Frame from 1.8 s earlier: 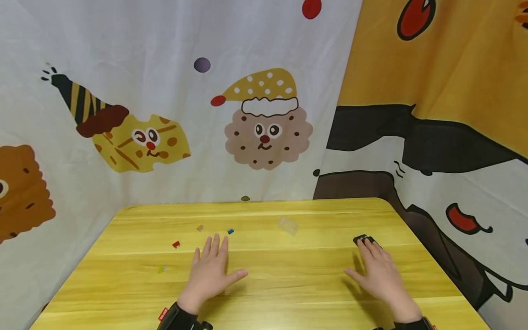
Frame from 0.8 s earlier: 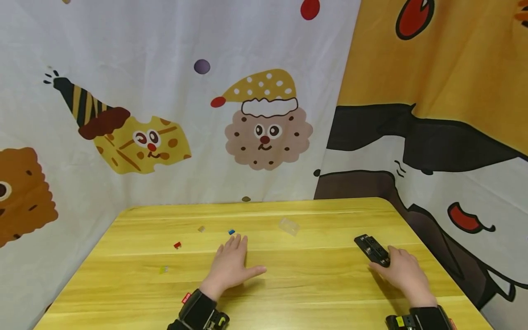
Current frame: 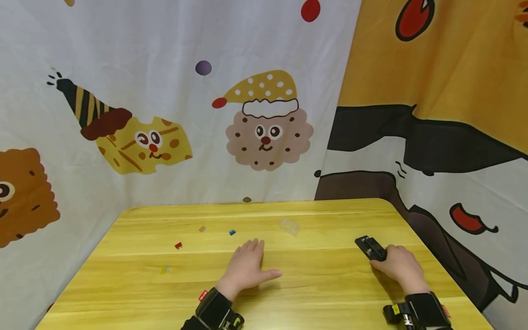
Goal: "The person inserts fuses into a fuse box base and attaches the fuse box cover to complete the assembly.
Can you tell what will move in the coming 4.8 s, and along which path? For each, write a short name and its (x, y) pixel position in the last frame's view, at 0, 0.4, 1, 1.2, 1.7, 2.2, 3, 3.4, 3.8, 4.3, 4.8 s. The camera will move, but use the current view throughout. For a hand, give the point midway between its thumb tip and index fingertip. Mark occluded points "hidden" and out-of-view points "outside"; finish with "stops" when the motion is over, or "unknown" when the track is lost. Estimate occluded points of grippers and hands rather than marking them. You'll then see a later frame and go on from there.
black fuse box base: (372, 249) (355, 245) (318, 242) (307, 245) (288, 251) (279, 252) (271, 257) stops
left hand: (274, 258) (279, 255) (280, 251) (280, 250) (279, 251) (270, 257) (262, 263) (262, 263) (262, 264) (262, 262) (252, 244)
right hand: (383, 261) (367, 254) (328, 249) (318, 252) (299, 256) (289, 257) (281, 261) (281, 261) (285, 261) stops

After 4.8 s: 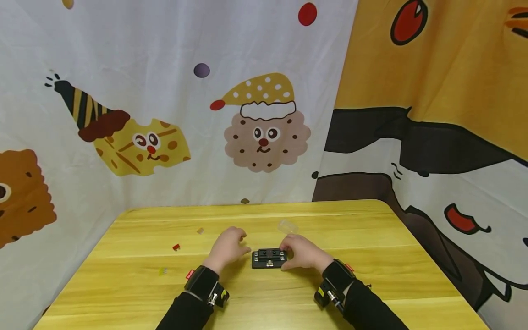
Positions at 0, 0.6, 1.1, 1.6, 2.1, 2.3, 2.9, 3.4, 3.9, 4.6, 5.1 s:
blue blade fuse: (230, 233) (230, 233) (232, 232) (232, 233) hidden hidden hidden hidden (239, 227) (261, 236) (271, 242)
left hand: (250, 245) (235, 234) (234, 236) (233, 237) (233, 236) (232, 235) (232, 232) (231, 231) (241, 230) (263, 236) (274, 242)

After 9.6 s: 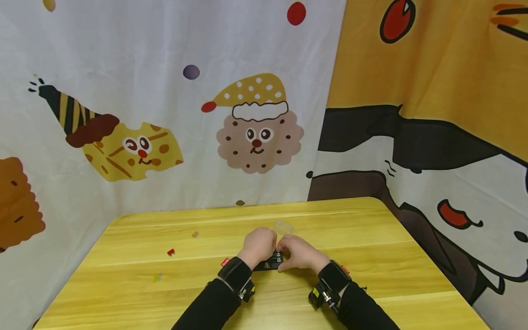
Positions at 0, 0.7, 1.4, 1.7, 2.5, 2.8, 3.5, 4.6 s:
left hand: (275, 249) (273, 252) (242, 252) (225, 254) (182, 262) (168, 266) (155, 277) (156, 279)

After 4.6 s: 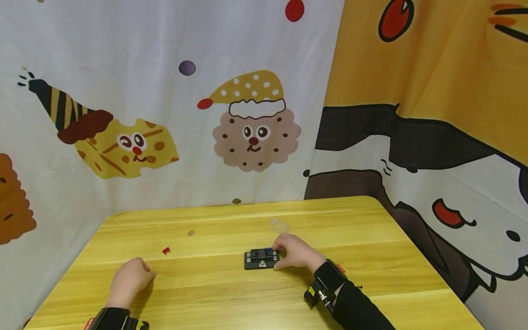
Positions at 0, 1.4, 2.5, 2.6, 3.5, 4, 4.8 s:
yellow blade fuse: (153, 274) (154, 266) (193, 256) (197, 255) (241, 246) (263, 247) hidden
left hand: (151, 277) (153, 268) (193, 259) (199, 258) (242, 249) (265, 249) (273, 253)

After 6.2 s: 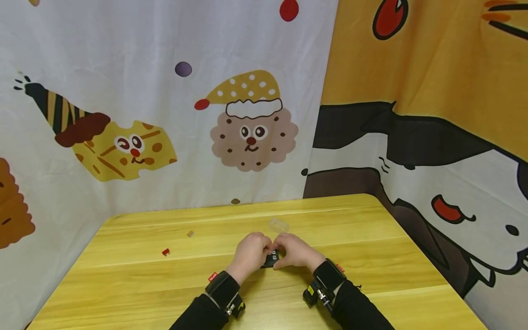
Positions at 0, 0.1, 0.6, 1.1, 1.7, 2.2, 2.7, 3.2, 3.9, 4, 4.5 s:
left hand: (273, 253) (273, 253) (272, 253) (272, 255) (271, 255) (272, 255) (273, 251) (260, 246) (244, 243) (241, 242) (226, 240)

